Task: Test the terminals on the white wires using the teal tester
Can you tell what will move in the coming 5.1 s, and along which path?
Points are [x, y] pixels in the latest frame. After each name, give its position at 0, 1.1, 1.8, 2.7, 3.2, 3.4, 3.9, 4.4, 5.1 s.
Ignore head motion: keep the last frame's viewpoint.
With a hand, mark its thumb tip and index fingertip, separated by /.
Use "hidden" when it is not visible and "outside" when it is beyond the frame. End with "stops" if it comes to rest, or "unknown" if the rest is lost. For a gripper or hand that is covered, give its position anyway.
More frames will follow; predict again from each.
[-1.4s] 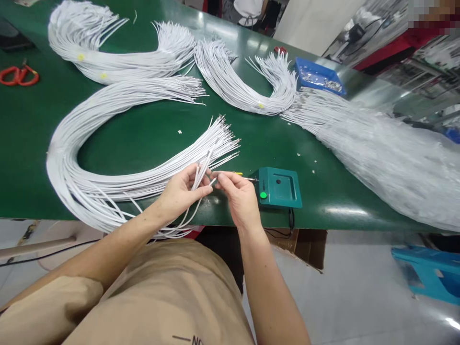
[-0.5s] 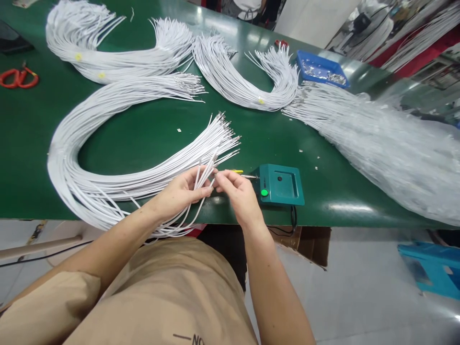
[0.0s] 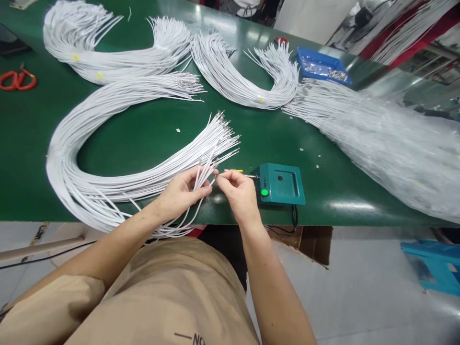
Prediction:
small bunch of white wires: [197, 184] [205, 179] [207, 174] [206, 173] [205, 173] [205, 172] [205, 173] [208, 172] [210, 175]
yellow tester clip: [236, 171] [235, 174] [235, 173] hidden hidden hidden [227, 171] [233, 172] [235, 172]
left hand: [214, 189]/[217, 173] [224, 183]/[222, 171] [224, 177]/[223, 164] [220, 177]/[222, 168] [218, 176]/[221, 166] [218, 176]/[220, 166] [217, 175]/[222, 163] [224, 176]/[224, 166] [220, 179]/[222, 171]
right hand: [218, 179]/[218, 183] [245, 176]/[242, 176] [249, 174]/[244, 178] [226, 164]/[224, 170] [227, 164]/[224, 165] [225, 165]/[224, 167] [229, 166]/[227, 166] [242, 175]/[240, 177] [247, 173]/[241, 171]

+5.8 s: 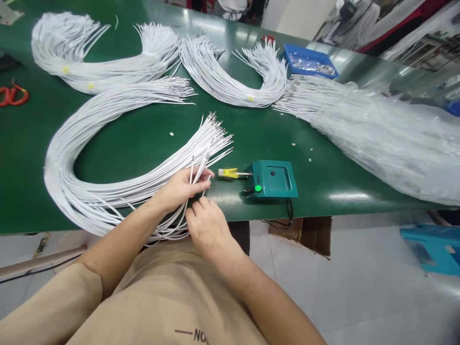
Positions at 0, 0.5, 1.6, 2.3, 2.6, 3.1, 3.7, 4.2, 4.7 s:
small bunch of white wires: [193, 180] [198, 187] [189, 183] [190, 184] [192, 184] [196, 187] [203, 171] [204, 173] [193, 174]
left hand: [212, 182]/[213, 176] [210, 189]/[214, 185] [211, 185]/[198, 188] [208, 185]/[210, 174] [209, 185]/[212, 172] [209, 182]/[214, 175] [219, 175]/[217, 165] [218, 178]/[217, 169] [209, 177]/[211, 170]
right hand: [190, 219]/[187, 224] [213, 171]/[213, 171] [213, 167]/[209, 176] [209, 175]/[211, 176] [213, 176]/[213, 179] [216, 178]/[211, 185] [239, 173]/[235, 175] [236, 168]/[233, 166] [191, 212]/[191, 217]

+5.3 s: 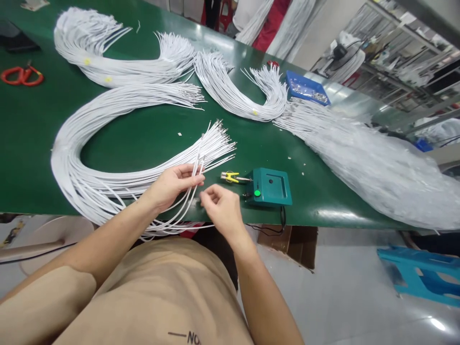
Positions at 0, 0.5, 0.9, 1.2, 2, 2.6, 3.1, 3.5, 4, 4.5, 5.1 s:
small bunch of white wires: [193, 182] [196, 181] [196, 179] [198, 180] [203, 181] [209, 179] [207, 176] [208, 177] [201, 174] [202, 186] [201, 187]
left hand: [206, 179]/[205, 172] [213, 185]/[209, 179] [213, 182]/[210, 182] [215, 185]/[214, 187] [214, 181]/[214, 171] [223, 180]/[226, 170] [224, 178]/[222, 170] [224, 179]/[222, 172] [218, 178]/[217, 173] [215, 183]/[215, 180] [215, 188]/[207, 186]
right hand: [204, 190]/[204, 196] [213, 173]/[211, 176] [214, 176]/[211, 175] [220, 167]/[212, 176] [217, 175]/[214, 176] [232, 177]/[229, 174] [245, 178]/[238, 180] [242, 175]/[239, 174] [190, 212]/[189, 216] [215, 181]/[213, 183] [215, 181]/[215, 181]

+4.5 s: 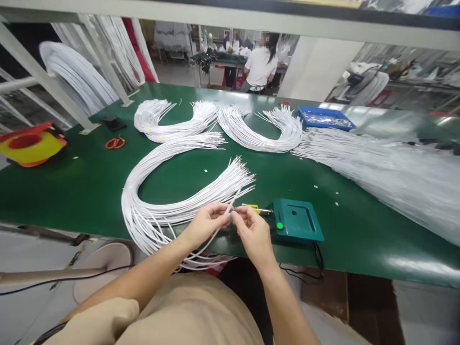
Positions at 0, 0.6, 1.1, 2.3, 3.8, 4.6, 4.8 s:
small bunch of white wires: [221, 217] [220, 218] [219, 216] [221, 213] [222, 207] [219, 219] [218, 218]
left hand: [232, 214]/[233, 212] [232, 219]/[226, 217] [234, 219]/[225, 218] [236, 213]/[236, 205] [236, 209]/[235, 202] [232, 222]/[224, 218] [234, 219]/[220, 217]
right hand: [233, 212]/[231, 214] [233, 212]/[233, 212] [238, 204]/[231, 212] [244, 211]/[241, 207] [214, 235]/[212, 240] [233, 208]/[232, 210] [235, 210]/[233, 211]

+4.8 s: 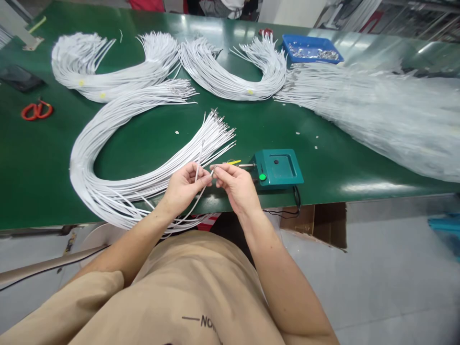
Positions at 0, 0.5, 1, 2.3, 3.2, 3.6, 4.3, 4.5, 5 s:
small bunch of white wires: [197, 180] [199, 181] [203, 179] [208, 170] [199, 172] [210, 173] [202, 187] stops
left hand: [215, 178]/[200, 178] [218, 179]/[201, 182] [215, 177]/[213, 165] [224, 169]/[221, 161] [213, 167]/[214, 167] [213, 177]/[221, 182] [211, 175]/[205, 164] [210, 177]/[207, 161] [211, 174]/[212, 156]
right hand: [214, 168]/[213, 169] [216, 159]/[215, 169] [217, 167]/[215, 168] [244, 162]/[238, 164] [195, 209]/[196, 213] [218, 155]/[219, 157] [215, 160]/[209, 164] [211, 156]/[208, 166] [212, 165]/[211, 166]

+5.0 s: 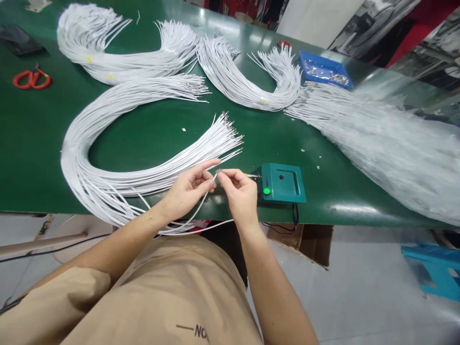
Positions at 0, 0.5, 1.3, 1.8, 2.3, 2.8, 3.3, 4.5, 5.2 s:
large bundle of white wires: [75, 153] [75, 153] [75, 153] [75, 153] [75, 153] [82, 170] [74, 196] [12, 252] [58, 165]
small bunch of white wires: [207, 193] [216, 190] [217, 192] [209, 190] [153, 234] [141, 241] [130, 244] hidden hidden
yellow tester clip: [246, 175] [236, 173] [237, 174] [238, 176] [238, 176] [238, 176] [238, 176] [238, 176] hidden
left hand: [218, 183]/[220, 163] [226, 178]/[229, 166] [225, 179]/[227, 169] [220, 180]/[220, 167] [158, 176]/[153, 150] [148, 200]/[134, 183] [162, 209]/[158, 183] [241, 205]/[239, 200] [227, 178]/[219, 177]
right hand: [220, 173]/[218, 174] [239, 173]/[236, 168] [249, 174]/[246, 175] [189, 216]/[190, 221] [165, 264]/[163, 266] [169, 260]/[167, 250] [143, 270]/[154, 242] [244, 199]/[233, 196] [228, 170]/[227, 175]

